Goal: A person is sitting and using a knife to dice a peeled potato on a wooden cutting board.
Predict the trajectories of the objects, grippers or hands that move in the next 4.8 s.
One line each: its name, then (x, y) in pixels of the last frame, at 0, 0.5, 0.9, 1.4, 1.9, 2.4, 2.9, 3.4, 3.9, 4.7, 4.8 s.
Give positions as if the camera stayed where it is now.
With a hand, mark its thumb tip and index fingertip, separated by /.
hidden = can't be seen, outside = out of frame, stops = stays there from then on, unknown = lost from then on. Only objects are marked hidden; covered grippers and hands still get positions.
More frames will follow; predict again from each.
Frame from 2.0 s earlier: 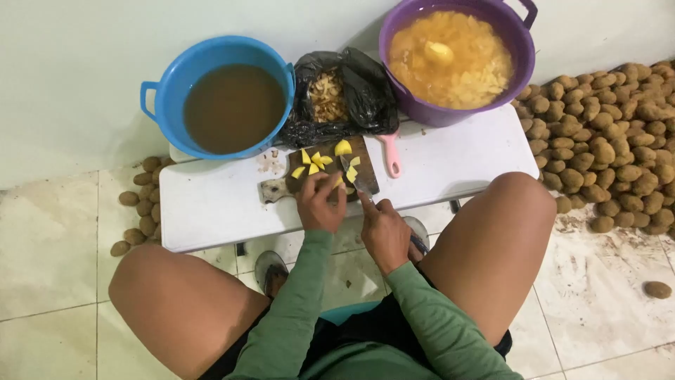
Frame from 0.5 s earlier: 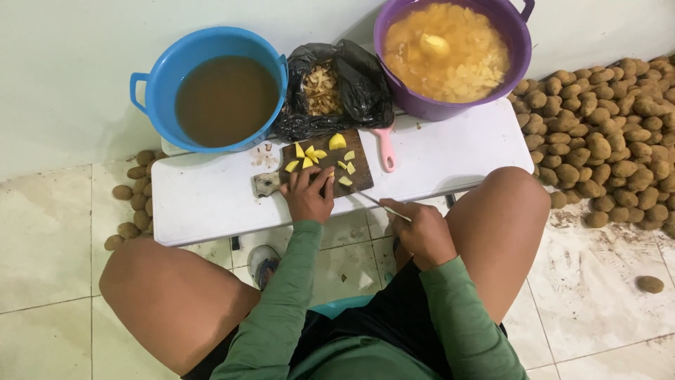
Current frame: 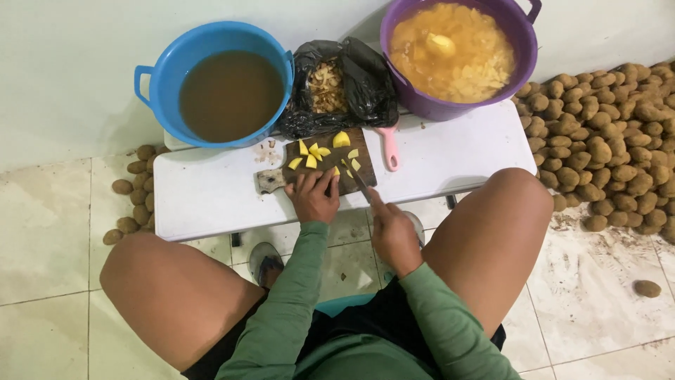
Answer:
kitchen knife: (362, 186) (349, 184) (348, 182) (346, 181) (354, 186) (349, 184) stops
right hand: (379, 215)/(370, 190) (363, 220)/(356, 189) (362, 225)/(356, 193) (357, 220)/(351, 187) (364, 224)/(362, 194) (361, 226)/(357, 195) (356, 223)/(352, 190) (363, 224)/(359, 194) (354, 223)/(350, 192) stops

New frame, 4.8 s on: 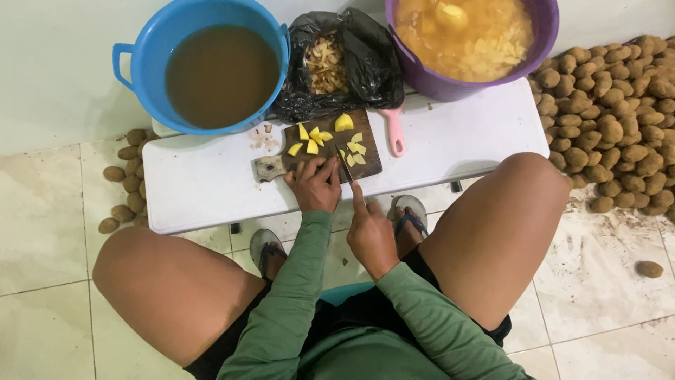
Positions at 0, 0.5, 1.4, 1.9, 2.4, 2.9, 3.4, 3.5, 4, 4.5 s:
kitchen knife: (350, 176) (349, 173) (348, 174) (350, 179) (347, 174) (348, 179) (355, 174) (366, 173) (381, 188) (361, 197)
left hand: (335, 162)/(335, 159) (334, 162)/(336, 158) (334, 162)/(334, 159) (333, 162)/(334, 162) (333, 162)/(333, 161) (331, 163)/(331, 163) (336, 165)/(336, 162) (336, 162)/(332, 155) (355, 156)/(325, 130) (287, 165)/(280, 151)
right hand: (360, 216)/(355, 184) (358, 214)/(355, 180) (358, 213)/(354, 180) (361, 218)/(356, 184) (356, 213)/(352, 179) (358, 218)/(354, 184) (367, 205)/(359, 182) (375, 200)/(366, 182) (396, 214)/(381, 202) (379, 218)/(373, 196)

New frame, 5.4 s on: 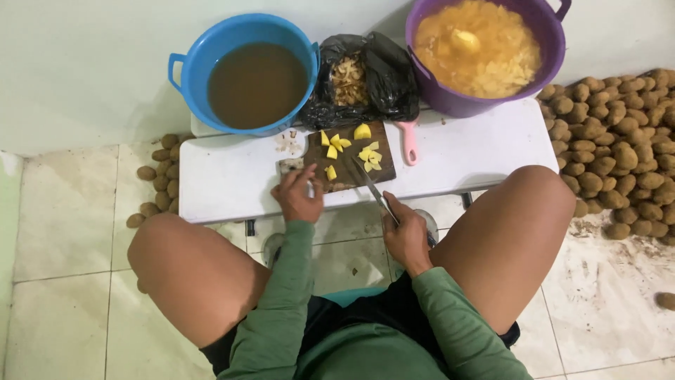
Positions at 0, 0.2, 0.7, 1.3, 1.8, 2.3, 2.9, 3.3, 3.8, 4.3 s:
kitchen knife: (374, 191) (374, 192) (368, 192) (373, 191) (363, 187) (358, 179) (360, 182) (361, 185) (356, 181) (361, 184)
peeled potato wedge: (330, 172) (331, 172) (315, 152) (343, 170) (344, 167) stops
left hand: (315, 182)/(316, 168) (322, 175)/(327, 162) (321, 158)/(313, 149) (346, 173)/(343, 165) (343, 171)/(343, 166) stops
right hand: (386, 214)/(385, 191) (385, 212)/(385, 192) (382, 215)/(380, 194) (387, 217)/(386, 195) (375, 218)/(372, 191) (370, 220)/(368, 188) (370, 217)/(369, 189) (370, 218)/(370, 189) (366, 215)/(363, 188) (372, 219)/(371, 190)

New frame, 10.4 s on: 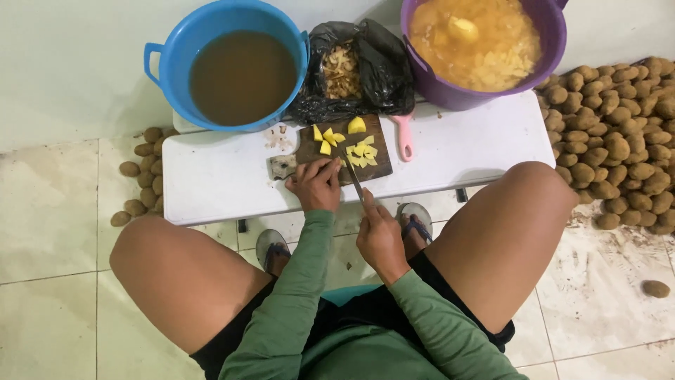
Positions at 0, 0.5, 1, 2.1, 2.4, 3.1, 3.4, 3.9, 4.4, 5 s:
left hand: (335, 165)/(337, 159) (333, 165)/(338, 161) (333, 165)/(338, 161) (339, 167)/(337, 161) (337, 165)/(336, 160) (335, 165)/(337, 162) (335, 165)/(336, 163) (332, 165)/(336, 164) (333, 166)/(334, 165) (373, 181)/(335, 147)

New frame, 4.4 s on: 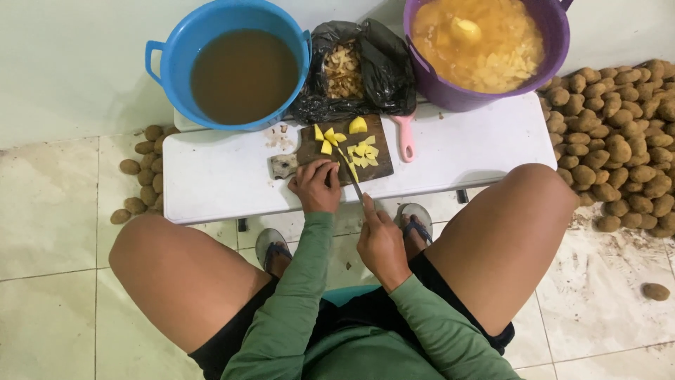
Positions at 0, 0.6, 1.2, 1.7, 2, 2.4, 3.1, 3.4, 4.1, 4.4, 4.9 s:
kitchen knife: (356, 187) (369, 185) (380, 185) (363, 181) (368, 182) (366, 181) (351, 184) (346, 183) (342, 177) (342, 178) (352, 187)
peeled potato chunk: (326, 148) (326, 148) (326, 148) (327, 151) (330, 153) (322, 159) (328, 163) stops
left hand: (334, 165)/(334, 165) (373, 181)/(336, 147) (338, 141)/(319, 126) (330, 157)/(328, 149) (329, 158)/(331, 150) (320, 166)/(322, 158) (327, 166)/(323, 158) (329, 165)/(327, 158) stops
right hand: (370, 224)/(367, 196) (382, 213)/(372, 193) (397, 219)/(387, 194) (378, 212)/(374, 185) (381, 212)/(377, 185) (380, 208)/(374, 183) (366, 220)/(360, 188) (362, 221)/(356, 190) (358, 221)/(349, 187) (355, 217)/(347, 183) (367, 231)/(362, 197)

